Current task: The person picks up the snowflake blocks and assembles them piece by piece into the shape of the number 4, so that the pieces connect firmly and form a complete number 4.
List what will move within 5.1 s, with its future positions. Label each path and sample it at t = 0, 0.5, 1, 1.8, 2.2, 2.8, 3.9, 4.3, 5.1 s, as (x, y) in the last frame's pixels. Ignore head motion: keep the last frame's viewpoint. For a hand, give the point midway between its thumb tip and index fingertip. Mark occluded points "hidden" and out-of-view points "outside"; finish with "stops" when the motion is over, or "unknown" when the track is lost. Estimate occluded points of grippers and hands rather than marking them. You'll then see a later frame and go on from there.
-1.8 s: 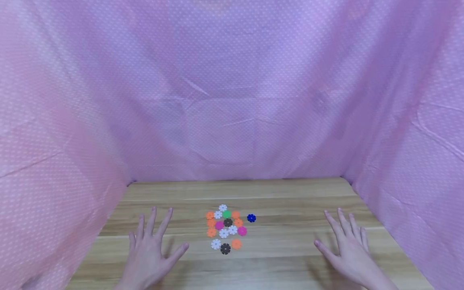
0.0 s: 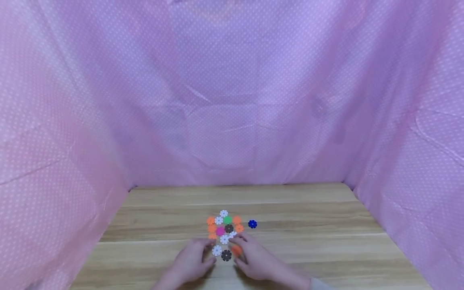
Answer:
white snowflake block: (217, 251) (219, 251) (219, 251) (213, 226) (220, 222) (229, 225) (232, 228) (235, 231) (233, 225)
orange snowflake block: (237, 251) (237, 252) (241, 250) (254, 225) (252, 217) (239, 221) (239, 224) (241, 228) (241, 224)
left hand: (215, 255) (217, 260) (217, 256) (213, 233) (220, 226) (229, 229) (231, 231) (234, 233) (234, 228)
right hand: (230, 254) (231, 259) (234, 258) (250, 229) (249, 218) (238, 221) (239, 227) (241, 229) (241, 224)

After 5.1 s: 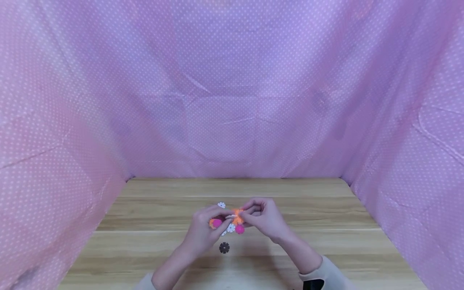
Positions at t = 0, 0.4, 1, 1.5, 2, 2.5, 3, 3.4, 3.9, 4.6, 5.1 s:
white snowflake block: (231, 217) (228, 213) (217, 205) (222, 210) (225, 212) (228, 216) (230, 211) (233, 207) stops
orange snowflake block: (238, 216) (237, 213) (226, 203) (232, 209) (233, 211) (238, 215) (238, 211) (242, 207) stops
pink snowflake block: (240, 229) (240, 229) (240, 229) (240, 228) (240, 232) (243, 235) (256, 220) (258, 203) (254, 205) stops
left hand: (231, 220) (227, 217) (215, 209) (222, 214) (224, 215) (227, 220) (229, 214) (233, 209) stops
right hand: (238, 216) (240, 210) (243, 218) (237, 233) (235, 240) (237, 238) (251, 224) (255, 206) (252, 208) stops

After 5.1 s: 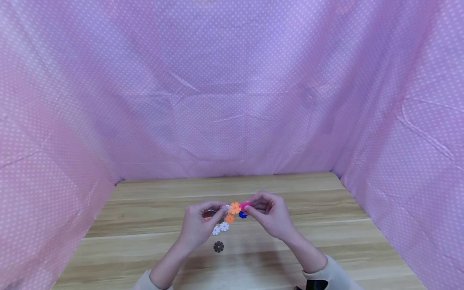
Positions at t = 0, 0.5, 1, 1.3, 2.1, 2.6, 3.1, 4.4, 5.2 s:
blue snowflake block: (243, 214) (243, 214) (243, 214) (243, 214) (243, 214) (244, 215) (243, 215) (251, 198) (251, 201)
right hand: (244, 209) (244, 210) (243, 209) (240, 208) (237, 212) (236, 216) (238, 217) (247, 199) (249, 200)

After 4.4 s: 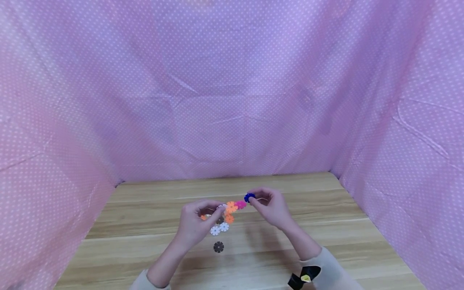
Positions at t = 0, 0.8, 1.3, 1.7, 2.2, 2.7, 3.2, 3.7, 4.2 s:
right hand: (247, 200) (248, 200) (247, 203) (247, 204) (248, 205) (248, 204) (247, 203) (237, 213) (221, 241)

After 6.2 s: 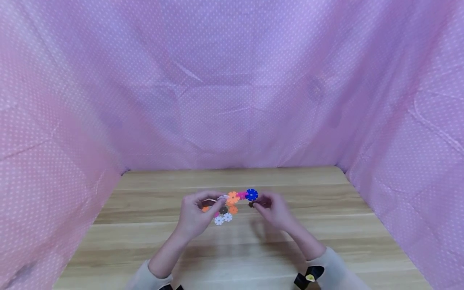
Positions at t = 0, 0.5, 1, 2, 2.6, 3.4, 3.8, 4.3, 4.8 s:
brown snowflake block: (252, 205) (261, 191) (263, 189) (260, 191) (260, 193) (262, 194) (262, 195) (258, 195) (256, 198)
left hand: (223, 201) (220, 200) (221, 200) (223, 199) (223, 201) (224, 201) (225, 202) (237, 203) (238, 206)
right hand: (251, 207) (261, 192) (265, 191) (261, 192) (260, 194) (263, 197) (262, 198) (257, 198) (255, 201)

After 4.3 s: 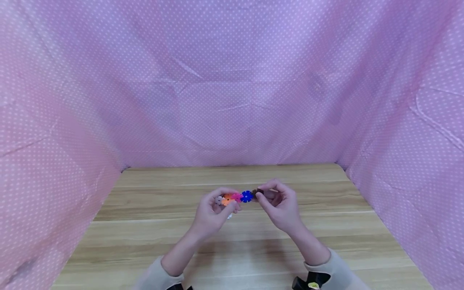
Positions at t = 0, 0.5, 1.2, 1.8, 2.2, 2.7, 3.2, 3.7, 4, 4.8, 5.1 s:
orange snowflake block: (232, 207) (232, 207) (232, 207) (232, 207) (232, 207) (232, 207) (233, 208) (238, 211) (242, 210) (266, 187) (269, 188)
left hand: (236, 201) (238, 203) (235, 200) (221, 199) (216, 198) stops
right hand: (256, 195) (255, 199) (255, 196) (258, 194) (260, 188) (239, 206) (228, 213) (233, 216) (237, 215) (263, 188) (268, 187)

